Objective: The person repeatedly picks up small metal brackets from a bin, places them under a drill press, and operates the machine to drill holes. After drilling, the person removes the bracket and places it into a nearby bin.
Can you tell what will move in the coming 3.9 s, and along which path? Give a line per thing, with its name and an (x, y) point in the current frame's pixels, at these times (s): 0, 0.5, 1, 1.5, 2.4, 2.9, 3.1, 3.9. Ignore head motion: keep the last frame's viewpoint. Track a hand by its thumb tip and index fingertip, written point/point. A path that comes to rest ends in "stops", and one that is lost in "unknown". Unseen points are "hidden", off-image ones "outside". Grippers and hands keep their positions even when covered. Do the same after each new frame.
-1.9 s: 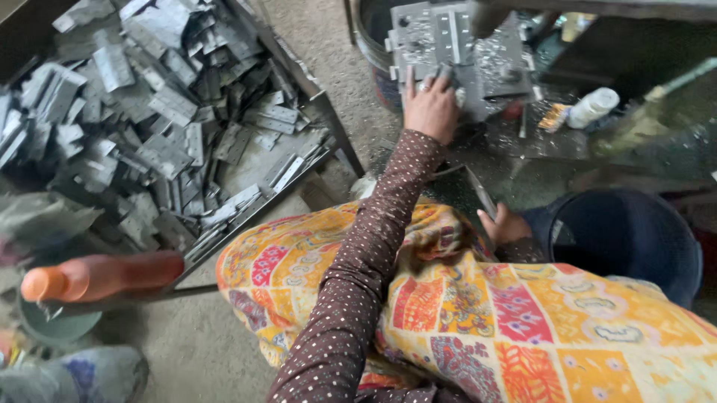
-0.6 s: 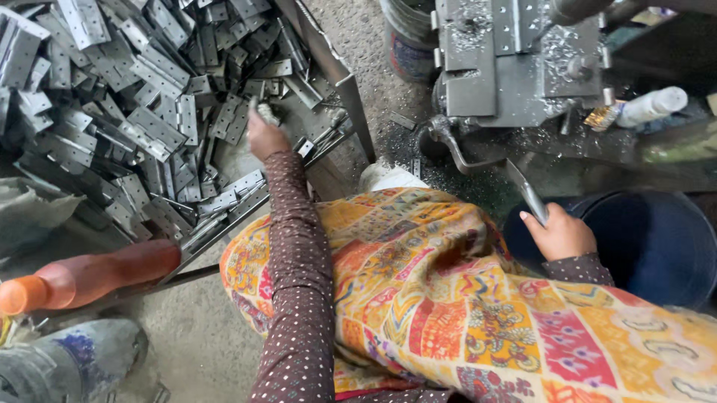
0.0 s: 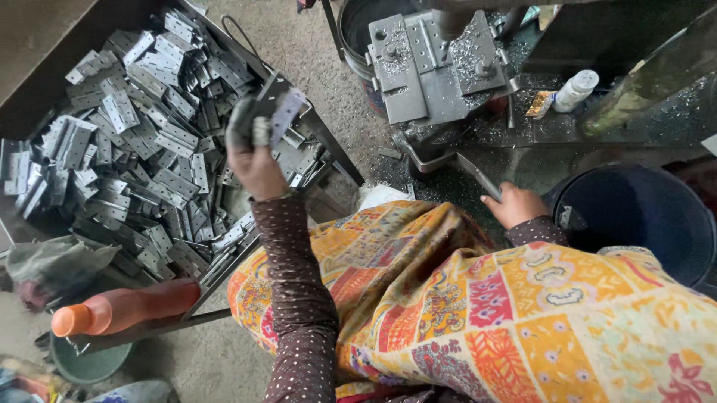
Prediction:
metal drill press lever: (475, 174) (472, 173) (473, 178) (471, 177) (472, 190) (472, 180) stops
steel hinge bracket: (427, 41) (427, 41) (427, 38) (425, 41) (422, 23) hidden hidden hidden
steel hinge bracket: (278, 109) (441, 90) (439, 85) (435, 87) (436, 71) (433, 59) (431, 47) (430, 59)
left hand: (261, 128)/(247, 108) (452, 126)/(455, 91) (438, 112)/(434, 99) (435, 116)/(431, 100) (434, 108)/(431, 86) (433, 95)/(430, 83) (432, 98)/(430, 86) (431, 109)/(432, 98)
right hand: (483, 198)/(505, 199) (479, 197)/(501, 197) (481, 203)/(501, 204) (478, 203)/(499, 205) (475, 206)/(491, 205) (479, 205)/(499, 204) (476, 206)/(490, 206) (479, 201)/(504, 201)

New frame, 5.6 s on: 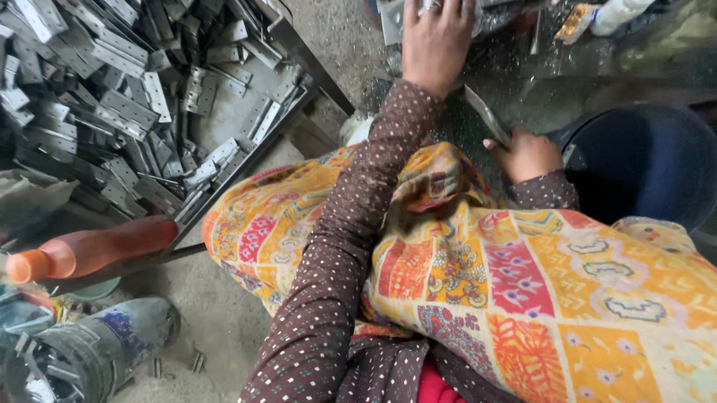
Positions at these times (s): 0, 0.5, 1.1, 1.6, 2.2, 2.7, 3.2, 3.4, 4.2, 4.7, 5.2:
metal drill press lever: (484, 113) (486, 114) (478, 125) (485, 109) (489, 108) (486, 113) (485, 120) (485, 110) (500, 113) (498, 109) (481, 108)
steel hinge bracket: hidden (457, 12) outside outside outside outside outside outside stops
steel hinge bracket: (201, 91) (201, 91) (201, 91) (201, 91) (201, 91) (201, 91) (201, 91) (201, 91) (205, 95) (211, 93) (291, 75)
right hand: (486, 145)/(514, 146) (487, 144)/(517, 145) (482, 145)/(499, 142) (491, 143)/(514, 143) (493, 143)/(518, 146) (489, 142)/(510, 146) (484, 146)/(504, 149) (487, 144)/(514, 147) (501, 149)/(526, 158) (498, 141)/(522, 144) (485, 137)/(510, 138)

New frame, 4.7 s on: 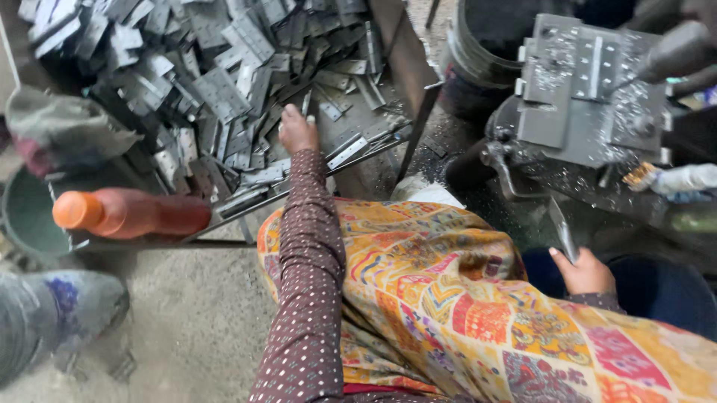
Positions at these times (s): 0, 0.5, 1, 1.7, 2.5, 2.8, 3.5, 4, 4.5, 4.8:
metal drill press lever: (559, 223) (545, 216) (544, 217) (534, 224) (530, 224) (537, 223) (539, 222) (547, 216) stops
steel hinge bracket: (595, 67) (595, 67) (595, 67) (606, 58) (601, 47) (591, 46) hidden hidden hidden hidden
steel hinge bracket: (305, 105) (430, 128) (566, 127) (570, 115) (571, 103) (564, 92) (573, 71) (575, 84) (568, 144) (552, 112)
left hand: (309, 117)/(292, 109) (436, 138)/(436, 125) (570, 161)/(579, 135) (569, 145)/(567, 125) (567, 140)/(569, 121) (561, 131)/(561, 116) (568, 114)/(567, 102) (579, 132)/(575, 118) (594, 151)/(593, 145) (592, 138)/(598, 116)
right hand: (553, 250)/(570, 260) (543, 242)/(561, 252) (543, 245)/(560, 251) (529, 245)/(542, 250) (527, 243)/(541, 248) (534, 250)/(549, 257) (537, 244)/(554, 249) (545, 245)/(563, 253) stops

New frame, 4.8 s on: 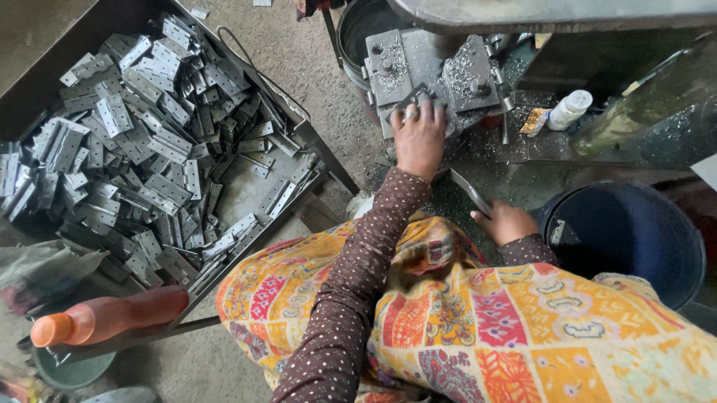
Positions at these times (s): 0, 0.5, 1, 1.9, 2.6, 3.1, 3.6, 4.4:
steel hinge bracket: (417, 103) (439, 114) (431, 100) (430, 89) (427, 64) (425, 59) stops
steel hinge bracket: hidden hidden hidden hidden hidden hidden (243, 232) (243, 192)
left hand: (440, 116)/(434, 97) (437, 142)/(432, 119) (431, 137)/(425, 119) (430, 129)/(425, 110) (428, 112)/(427, 93) (417, 139)/(418, 118) (235, 224)/(240, 214) (242, 205)/(235, 185)
right hand: (472, 214)/(494, 214) (474, 217)/(497, 217) (468, 225)/(482, 226) (476, 221)/(495, 221) (474, 219)/(498, 215) (469, 221)/(491, 220) (482, 215)/(510, 223) (484, 220)/(506, 221)

